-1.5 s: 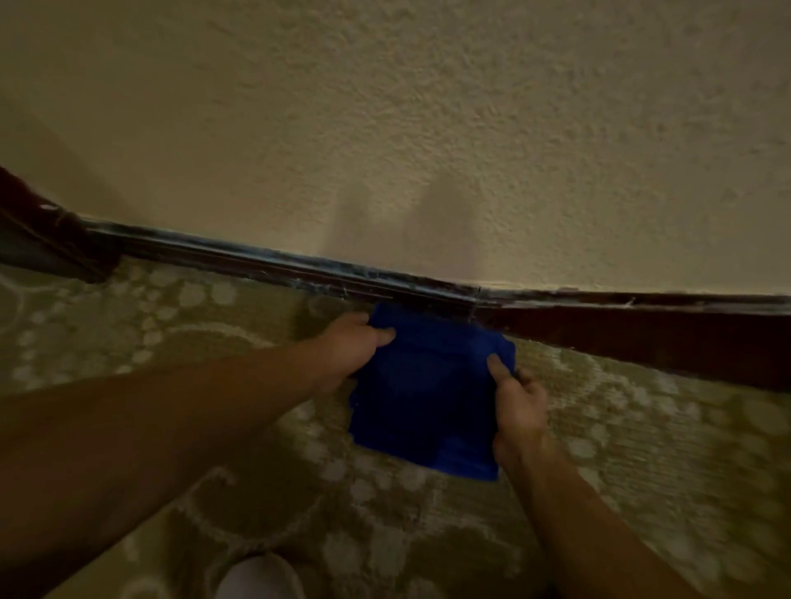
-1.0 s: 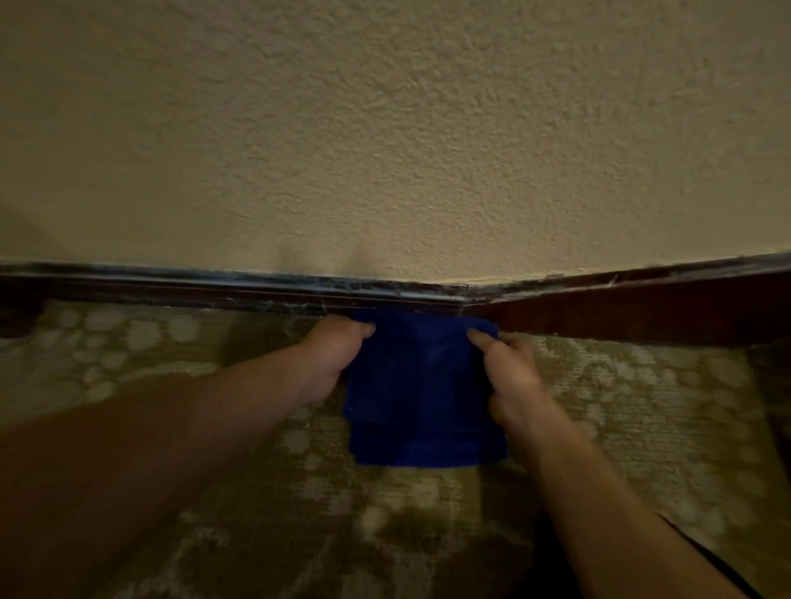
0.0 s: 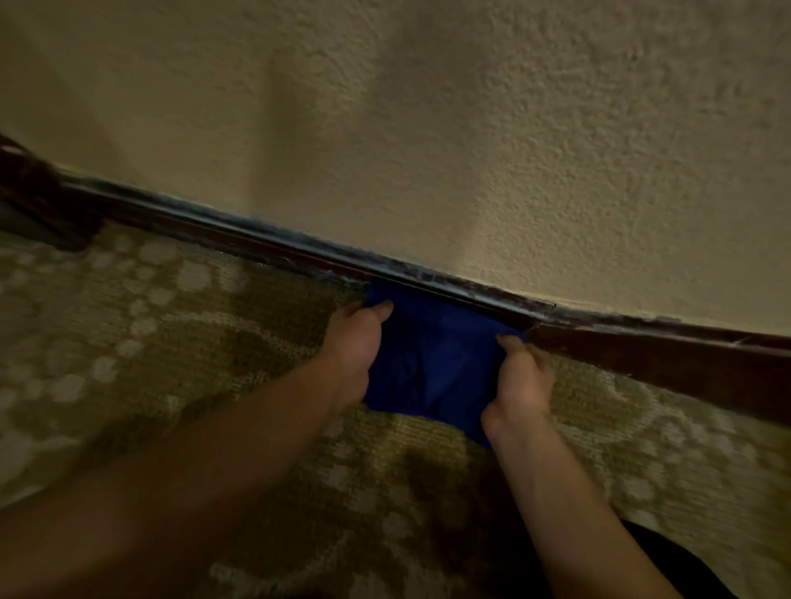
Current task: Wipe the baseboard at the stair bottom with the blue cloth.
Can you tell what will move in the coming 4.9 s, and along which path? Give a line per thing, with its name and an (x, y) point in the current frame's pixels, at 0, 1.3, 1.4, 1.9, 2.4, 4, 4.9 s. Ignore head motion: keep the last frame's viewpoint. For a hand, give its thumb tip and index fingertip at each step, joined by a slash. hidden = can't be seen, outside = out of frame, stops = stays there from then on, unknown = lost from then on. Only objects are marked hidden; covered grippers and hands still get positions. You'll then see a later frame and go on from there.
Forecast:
blue cloth: (436, 362) (391, 343) (374, 321) (330, 300) (259, 293) (239, 313) (211, 297)
left hand: (394, 300)/(391, 301) (329, 274)/(319, 285) (300, 260)/(303, 268) (253, 245)/(264, 252) (194, 234)/(202, 243) (180, 250)/(193, 263) (157, 233)/(173, 235)
right hand: (494, 334)/(504, 336) (429, 319)/(429, 314) (410, 299)/(393, 293) (360, 279)/(355, 274) (322, 262)/(322, 253) (296, 286)/(297, 273) (245, 270)/(253, 266)

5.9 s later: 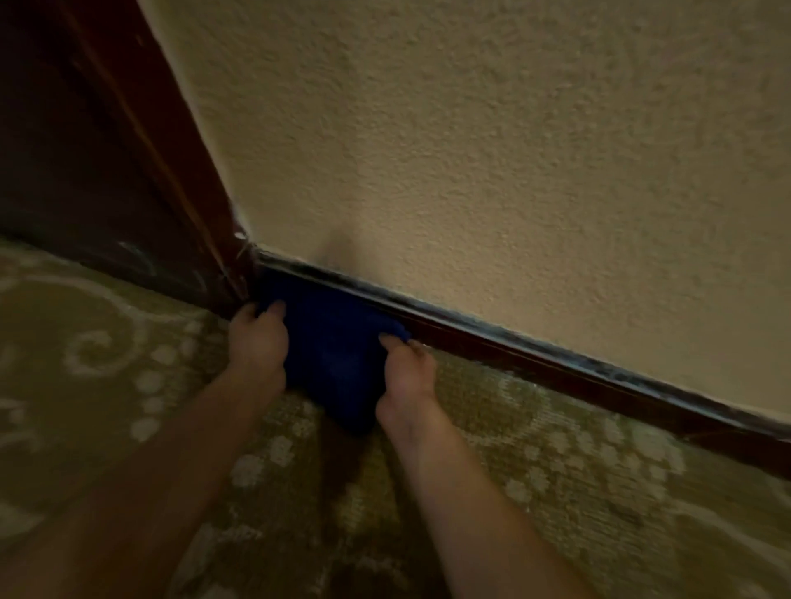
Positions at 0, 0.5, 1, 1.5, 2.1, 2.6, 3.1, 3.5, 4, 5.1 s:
blue cloth: (336, 348) (344, 348) (385, 340) (392, 346) (499, 390) (617, 439) (582, 412) (561, 407) (555, 411) (352, 341)
left hand: (282, 291)/(269, 288) (285, 287)/(266, 291) (318, 273)/(309, 273) (346, 271)/(344, 279) (442, 314)/(434, 319) (571, 383)/(558, 378) (542, 359)/(524, 358) (524, 351)/(505, 351) (515, 343)/(496, 343) (300, 269)/(297, 270)
right hand: (372, 336)/(372, 327) (382, 326)/(381, 324) (424, 325)/(428, 332) (448, 322)/(448, 335) (556, 355)/(554, 360) (716, 409)/(719, 420) (674, 395)/(670, 406) (660, 386)/(653, 390) (641, 387)/(642, 388) (407, 324)/(406, 323)

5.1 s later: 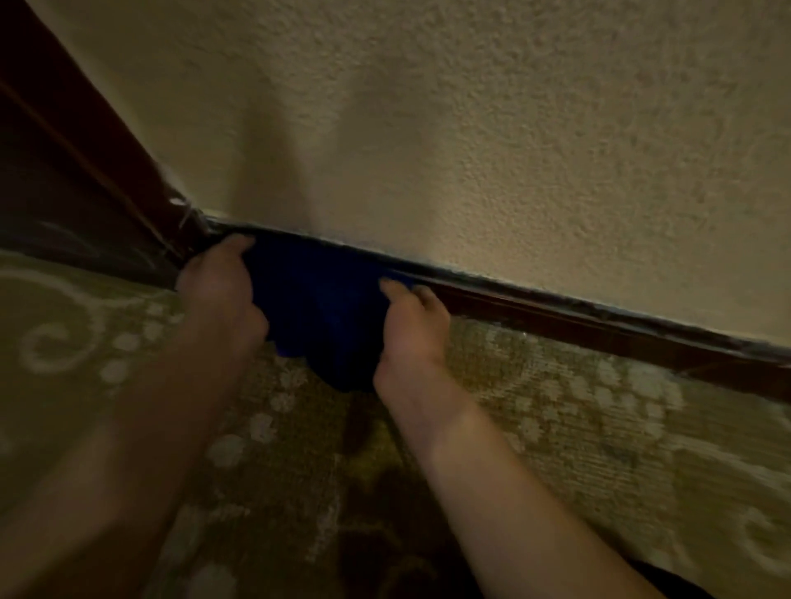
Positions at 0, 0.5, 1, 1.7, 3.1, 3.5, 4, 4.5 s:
blue cloth: (323, 309) (531, 366) (350, 327) (492, 360) (178, 339) (163, 341) (188, 329) (194, 330)
left hand: (255, 235)/(256, 237) (463, 300)/(454, 305) (274, 263)/(258, 255) (425, 305)/(419, 298) (113, 307)/(127, 304) (108, 316)/(121, 307) (127, 298)/(130, 286) (148, 303)/(157, 290)
right hand: (378, 283)/(376, 283) (585, 348)/(570, 339) (387, 306)/(389, 303) (552, 335)/(563, 329) (208, 275)/(240, 265) (209, 271)/(243, 261) (225, 260)/(218, 275) (248, 271)/(279, 275)

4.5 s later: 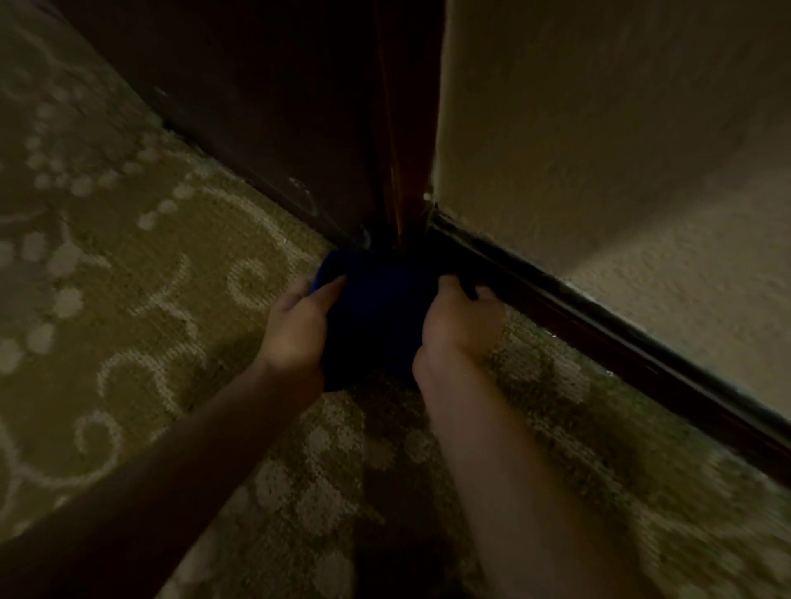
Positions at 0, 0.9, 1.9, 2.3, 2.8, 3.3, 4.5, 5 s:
blue cloth: (378, 316) (374, 344) (301, 278) (296, 281) (288, 272) (286, 269) (254, 232) (235, 224)
left hand: (349, 279)/(359, 267) (349, 277)/(361, 276) (289, 194)/(306, 208) (282, 201)/(302, 208) (272, 188)/(292, 189) (272, 188)/(288, 183) (218, 158)/(230, 158) (210, 144)/(224, 157)
right hand: (447, 274)/(468, 279) (423, 314)/(415, 310) (353, 251)/(352, 251) (351, 261)/(346, 251) (336, 247)/(341, 240) (331, 237)/(338, 230) (300, 206)/(340, 219) (292, 217)/(330, 240)

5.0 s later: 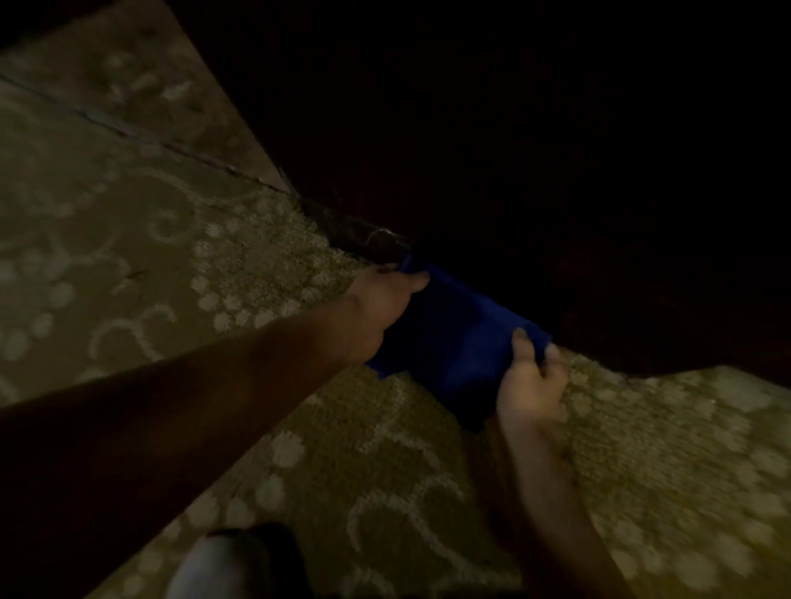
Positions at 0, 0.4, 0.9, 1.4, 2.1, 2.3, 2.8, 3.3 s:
blue cloth: (454, 341) (449, 327) (411, 323) (385, 311) (354, 255) (336, 274) (333, 280) (340, 266)
left hand: (433, 271)/(422, 274) (409, 247)/(416, 242) (378, 256)/(387, 257) (352, 247)/(350, 245) (315, 196)/(322, 187) (311, 224)/(322, 211) (307, 223)/(311, 214) (297, 203)/(307, 193)
right hand: (528, 330)/(543, 338) (511, 303)/(522, 307) (454, 295)/(464, 293) (419, 284)/(425, 281) (390, 218)/(383, 220) (368, 233)/(364, 242) (369, 242)/(367, 238) (367, 237)/(373, 233)

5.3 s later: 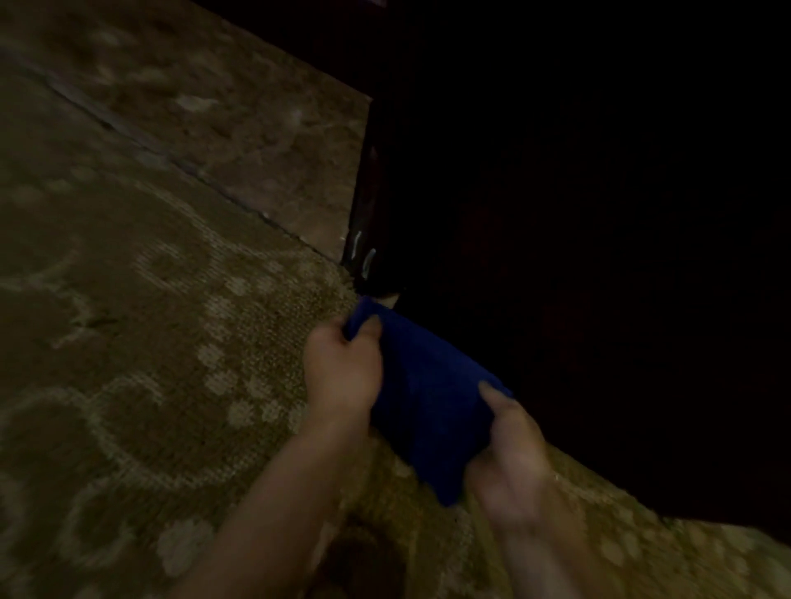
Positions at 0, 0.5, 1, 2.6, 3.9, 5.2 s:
blue cloth: (429, 398) (399, 388) (401, 381) (350, 321) (522, 362) (495, 547)
left hand: (374, 312)/(379, 310) (384, 292)/(395, 264) (355, 304)/(364, 296) (340, 227)/(342, 223) (460, 239)/(482, 227) (469, 475)/(465, 483)
right hand: (473, 385)/(479, 382) (429, 375)/(430, 364) (453, 383)/(460, 380) (386, 319)/(405, 319) (590, 335)/(587, 327) (555, 527)/(556, 523)

